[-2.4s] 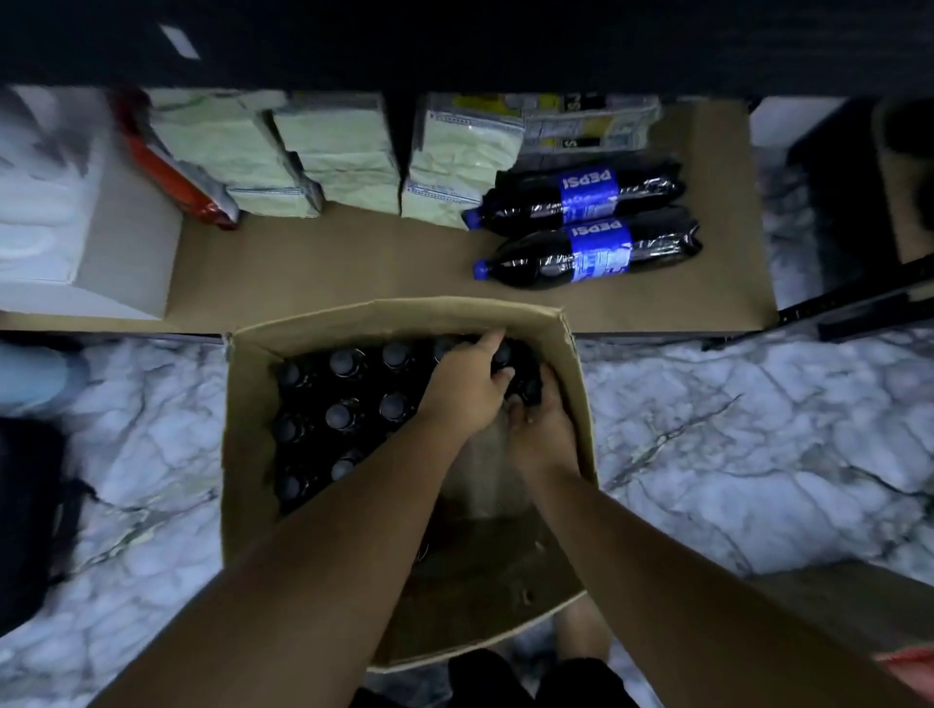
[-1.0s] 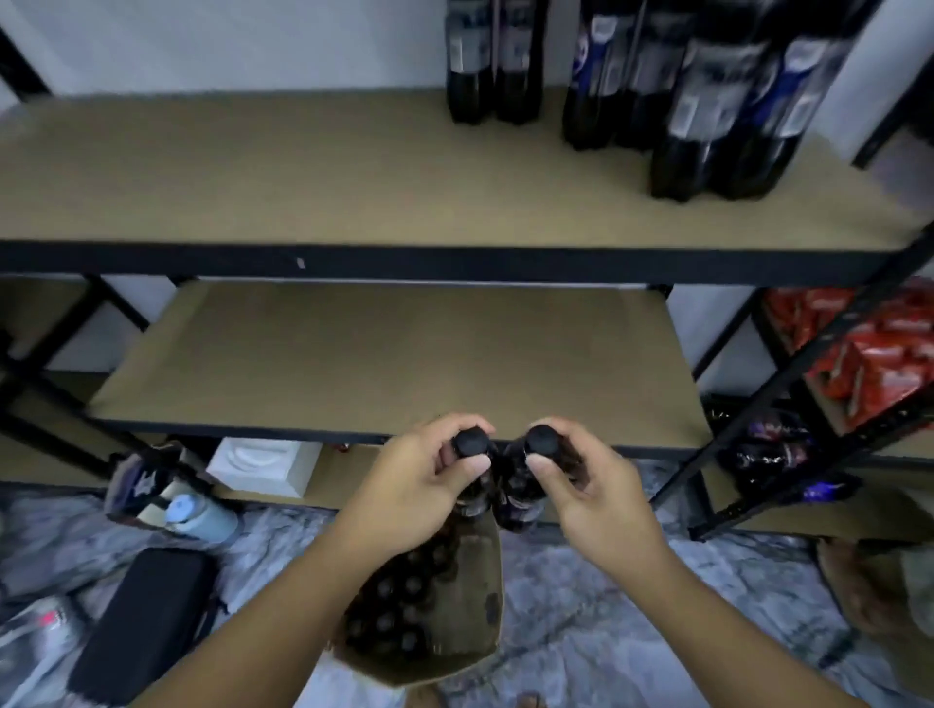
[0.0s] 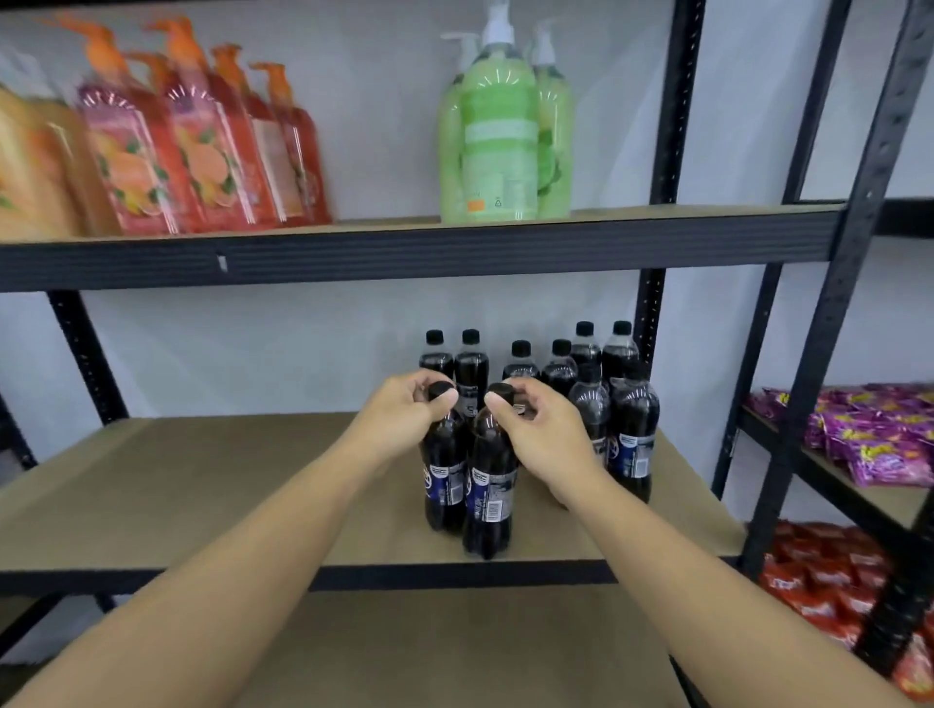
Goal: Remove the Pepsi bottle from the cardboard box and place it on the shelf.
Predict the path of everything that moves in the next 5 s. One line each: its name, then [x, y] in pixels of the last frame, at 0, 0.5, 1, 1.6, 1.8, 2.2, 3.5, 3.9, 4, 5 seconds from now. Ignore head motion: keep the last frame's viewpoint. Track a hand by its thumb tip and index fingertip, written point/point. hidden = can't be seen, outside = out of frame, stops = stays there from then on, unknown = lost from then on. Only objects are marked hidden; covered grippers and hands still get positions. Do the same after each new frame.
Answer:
black-capped Pepsi bottle: [445, 464] [424, 450] [431, 449] [434, 445] [434, 442] [433, 438] stops
black-capped Pepsi bottle: [492, 476] [462, 443] [469, 443] stops
left hand: [454, 392]/[456, 389] [431, 383]/[436, 380] [431, 493]/[426, 467] [426, 503]/[418, 480] [427, 496]/[419, 478] [426, 493]/[417, 471] outside/[371, 668] outside outside outside
right hand: [490, 395]/[494, 389] [462, 385]/[472, 372] [465, 498]/[472, 455] [462, 498]/[485, 473] [473, 491]/[491, 462] [468, 492]/[488, 472] outside/[428, 647] outside outside outside

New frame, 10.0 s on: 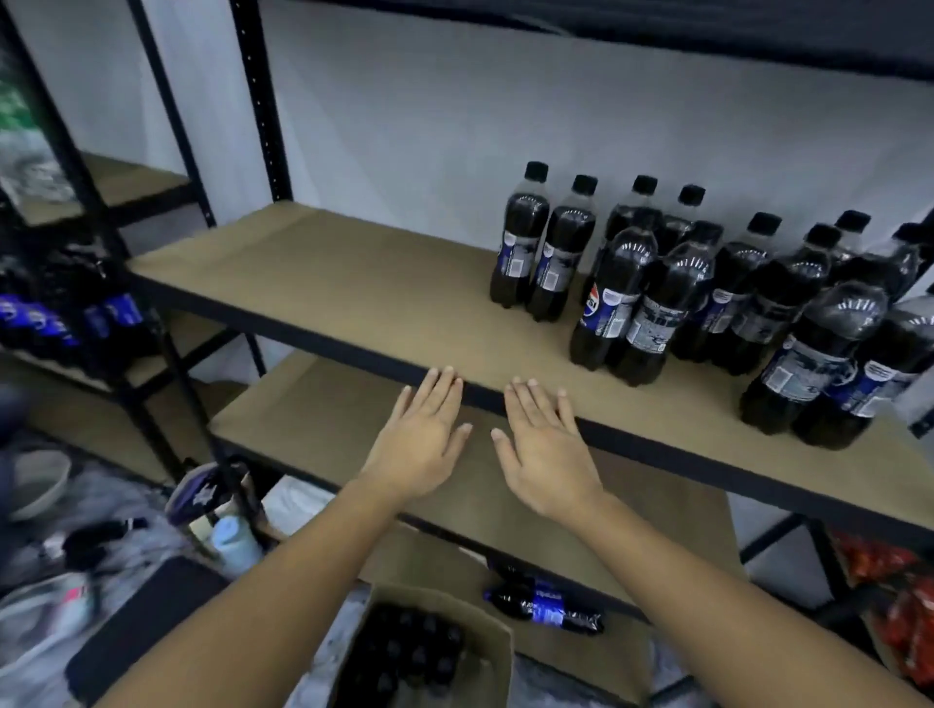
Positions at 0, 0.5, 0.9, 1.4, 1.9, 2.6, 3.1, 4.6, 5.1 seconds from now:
black-capped Pepsi bottle: hidden hidden hidden [418, 660] [421, 658] [496, 556] [506, 391] [452, 261] [456, 258]
black-capped Pepsi bottle: hidden hidden [428, 657] [443, 668] [445, 660] [553, 547] [590, 401] [498, 271] [502, 270]
left hand: [467, 423]/[455, 378] [400, 654]/[391, 626] [399, 697]/[393, 680] [424, 668]/[418, 649] [424, 670]/[421, 653] [489, 519]/[497, 496] [519, 289]/[534, 278] [444, 323]/[445, 296] [442, 312]/[445, 296]
right hand: [497, 425]/[511, 382] [450, 633]/[444, 596] [445, 683]/[444, 656] [439, 677]/[442, 656] [443, 668]/[445, 653] [544, 515]/[543, 494] [607, 290]/[598, 286] [487, 304]/[504, 276] [488, 334]/[509, 294]

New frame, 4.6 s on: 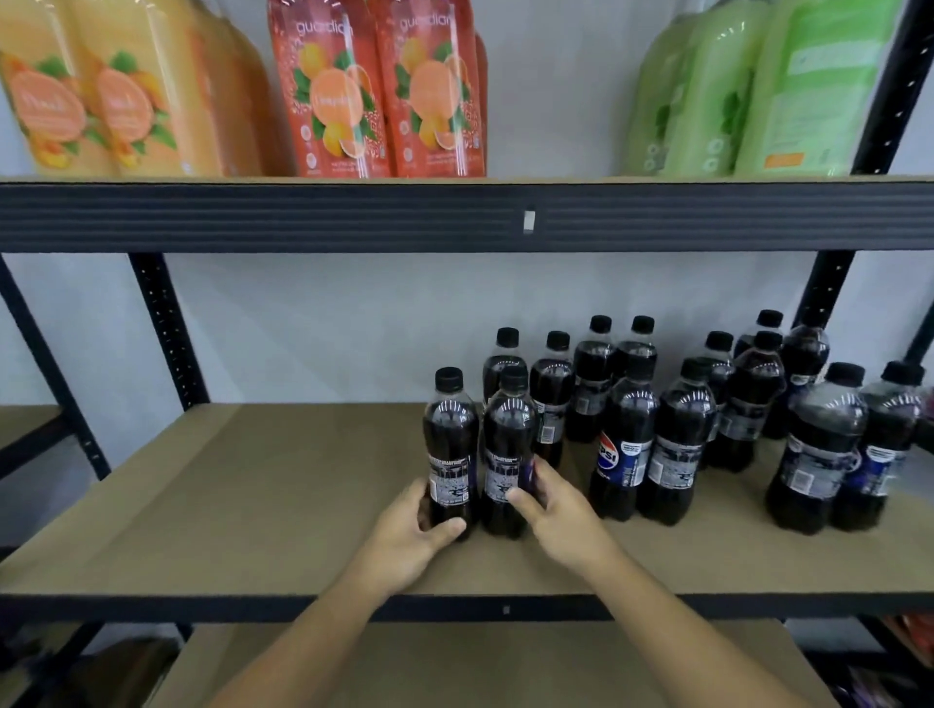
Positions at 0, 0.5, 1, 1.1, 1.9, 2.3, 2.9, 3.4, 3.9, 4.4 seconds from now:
left hand: [461, 526]/[453, 494] [454, 513]/[448, 490] [470, 577]/[436, 531] [482, 608]/[448, 562] outside outside outside outside outside outside
right hand: [505, 492]/[509, 451] [511, 521]/[516, 466] [532, 565]/[535, 497] [545, 588]/[537, 518] outside outside outside outside outside outside

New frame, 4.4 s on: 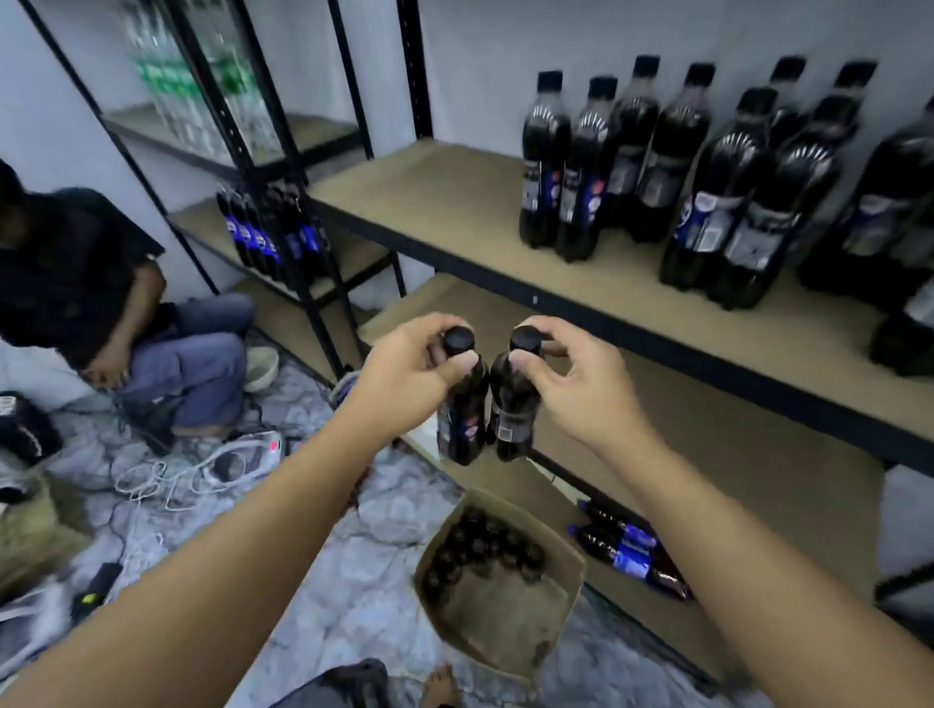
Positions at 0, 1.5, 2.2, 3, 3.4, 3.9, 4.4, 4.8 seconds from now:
black-capped Pepsi bottle: [543, 161] [543, 161] [543, 161] [543, 161] [543, 161] [543, 161] [554, 173] [560, 182]
black-capped Pepsi bottle: [587, 171] [587, 171] [587, 171] [587, 171] [587, 171] [587, 171] [595, 184] [607, 192]
black-capped Pepsi bottle: [461, 399] [404, 148] [456, 113] [536, 122] stops
black-capped Pepsi bottle: [515, 396] [435, 145] [481, 103] [566, 116] [562, 113] [570, 95] stops
left hand: [468, 356]/[468, 338] [411, 63]/[415, 53] [465, 41]/[466, 36] [551, 53]/[558, 49] [555, 51]/[562, 47] [529, 58]/[541, 44] [532, 155]/[557, 101] [534, 161]/[545, 111]
right hand: [515, 354]/[517, 331] [436, 62]/[456, 69] [480, 33]/[498, 48] [577, 54]/[597, 55] [577, 49]/[594, 35] [541, 20]/[570, 13] [557, 134]/[606, 95] [570, 152]/[612, 107]

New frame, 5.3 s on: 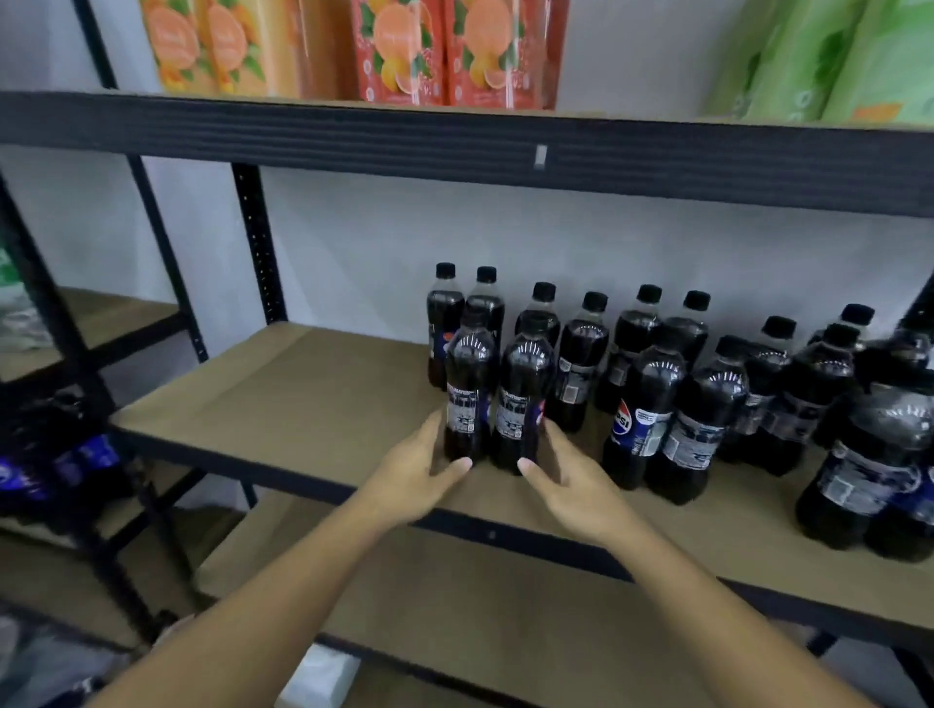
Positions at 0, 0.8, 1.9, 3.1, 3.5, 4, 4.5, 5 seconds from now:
black-capped Pepsi bottle: hidden hidden outside outside outside [328, 452] [329, 368] [351, 372]
black-capped Pepsi bottle: hidden outside outside outside outside [375, 463] [344, 360] [370, 366]
left hand: [470, 459]/[452, 406] outside outside outside [461, 617]/[476, 603] [339, 346]/[351, 347] [341, 297]/[348, 296] [349, 427]/[360, 386]
right hand: [522, 460]/[540, 411] outside/[474, 700] outside outside [542, 639]/[537, 596] [394, 372]/[396, 353] [367, 306]/[389, 296] [379, 405]/[404, 364]

